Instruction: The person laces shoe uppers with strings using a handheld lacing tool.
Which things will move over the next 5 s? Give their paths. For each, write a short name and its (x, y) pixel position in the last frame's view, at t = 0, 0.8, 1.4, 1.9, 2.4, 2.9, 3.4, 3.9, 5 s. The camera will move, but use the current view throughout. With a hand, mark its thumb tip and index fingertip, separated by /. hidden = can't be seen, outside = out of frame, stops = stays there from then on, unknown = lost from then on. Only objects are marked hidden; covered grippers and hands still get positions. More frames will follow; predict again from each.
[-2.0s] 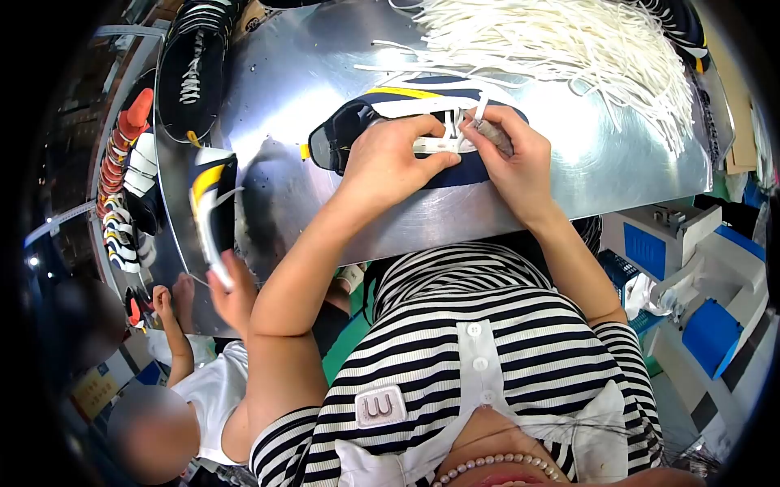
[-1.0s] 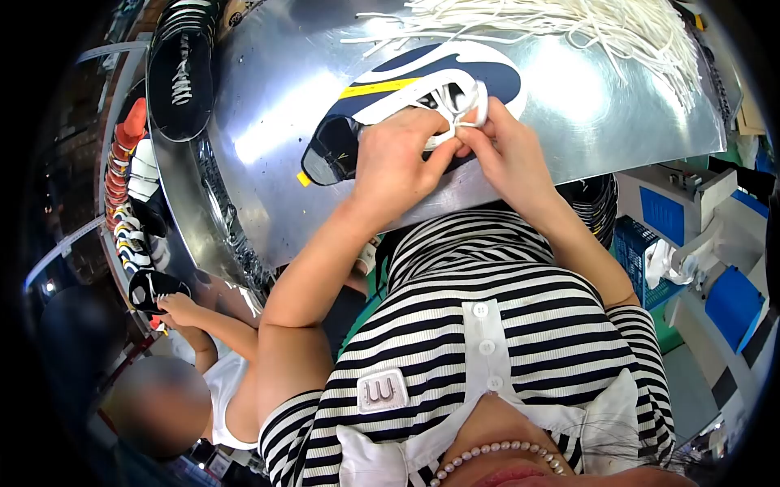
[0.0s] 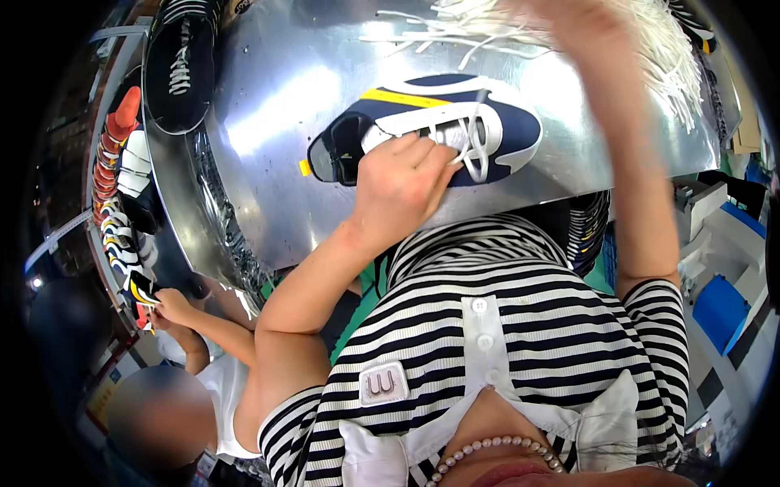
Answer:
navy and white shoe upper: (427, 125) (406, 146) (419, 147) (425, 146) (416, 135) (433, 125) (423, 135) (426, 126) (427, 147)
white shoelace: (466, 140) (450, 138) (452, 157) (459, 139) (450, 143) (456, 123) (451, 116) (453, 117) (461, 149)
handheld lacing tool: hidden (469, 104) (490, 105) (506, 107) (475, 130) (526, 177) (487, 138) (491, 160) (553, 81)
left hand: (454, 166)/(448, 157) (443, 128)/(403, 100) (443, 146)/(433, 114) (444, 132)/(400, 85) (445, 125)/(424, 91) (427, 132)/(391, 91) (435, 161)/(421, 142) (440, 150)/(419, 132) (417, 200)/(404, 180)
right hand: (514, 44)/(501, 39) (449, 113)/(449, 101) (442, 132)/(453, 124) (481, 114)/(482, 101) (464, 134)/(451, 120) (490, 177)/(483, 163) (453, 140)/(454, 138) (480, 162)/(484, 158) (532, 75)/(535, 71)

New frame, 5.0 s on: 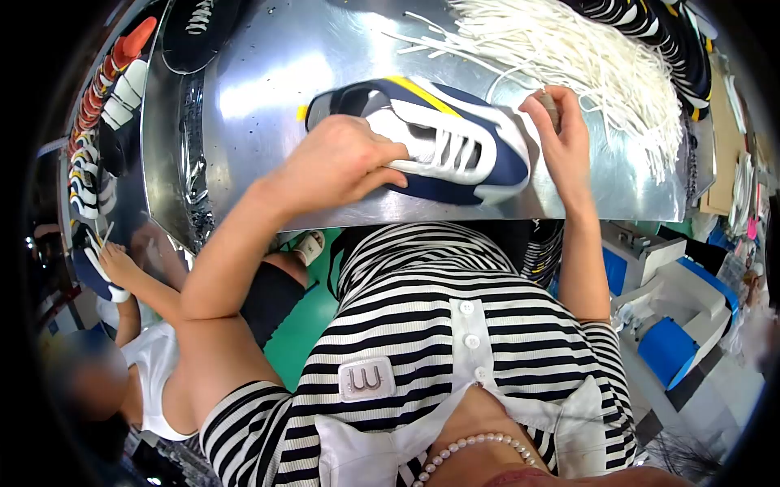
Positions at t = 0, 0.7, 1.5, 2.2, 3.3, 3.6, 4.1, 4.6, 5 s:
navy and white shoe upper: (420, 140) (433, 140) (285, 103) (219, 10) stops
white shoelace: (451, 150) (436, 163) (323, 117) (215, 10) stops
handheld lacing tool: (547, 110) (522, 135) (500, 140) (485, 144) hidden hidden (414, 99) (448, 93) (445, 100)
navy and white shoe upper: hidden hidden outside hidden (254, 135) (262, 150) (277, 136) (308, 145) (302, 126)
white shoelace: hidden hidden hidden hidden (746, 192) (545, 155) (402, 162) (420, 163) (423, 161)
left hand: (400, 185)/(392, 165) (441, 187)/(439, 174) (289, 115)/(281, 87) unknown
right hand: (531, 101)/(533, 98) (509, 132)/(498, 125) (459, 122)/(465, 134) (464, 141)/(477, 141) (715, 140)/(711, 112) (754, 232)/(760, 235) (389, 99)/(386, 102) (420, 87)/(416, 85) (409, 113)/(417, 87)

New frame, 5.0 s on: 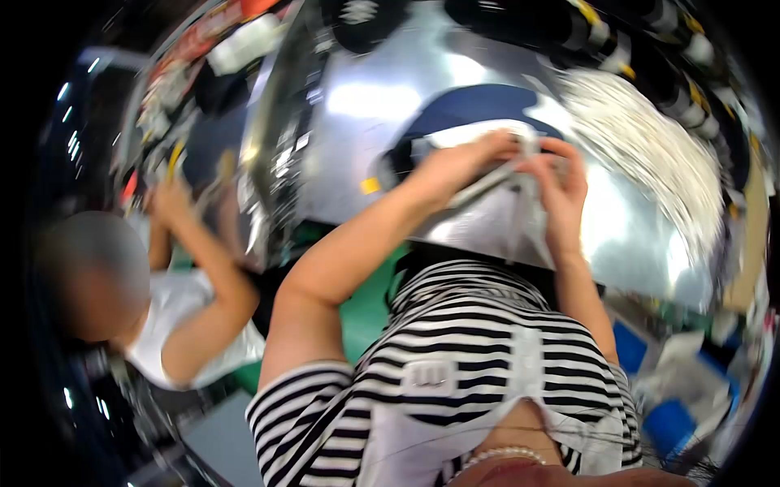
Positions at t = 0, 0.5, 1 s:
handheld lacing tool: (554, 159) (550, 165) (552, 178)
navy and white shoe upper: (469, 140) (505, 134) (501, 140)
left hand: (504, 131)/(524, 147) (524, 144)/(530, 144) (524, 149)/(531, 149)
right hand: (532, 161)/(540, 143) (528, 158)/(545, 155) (545, 169)/(544, 170)

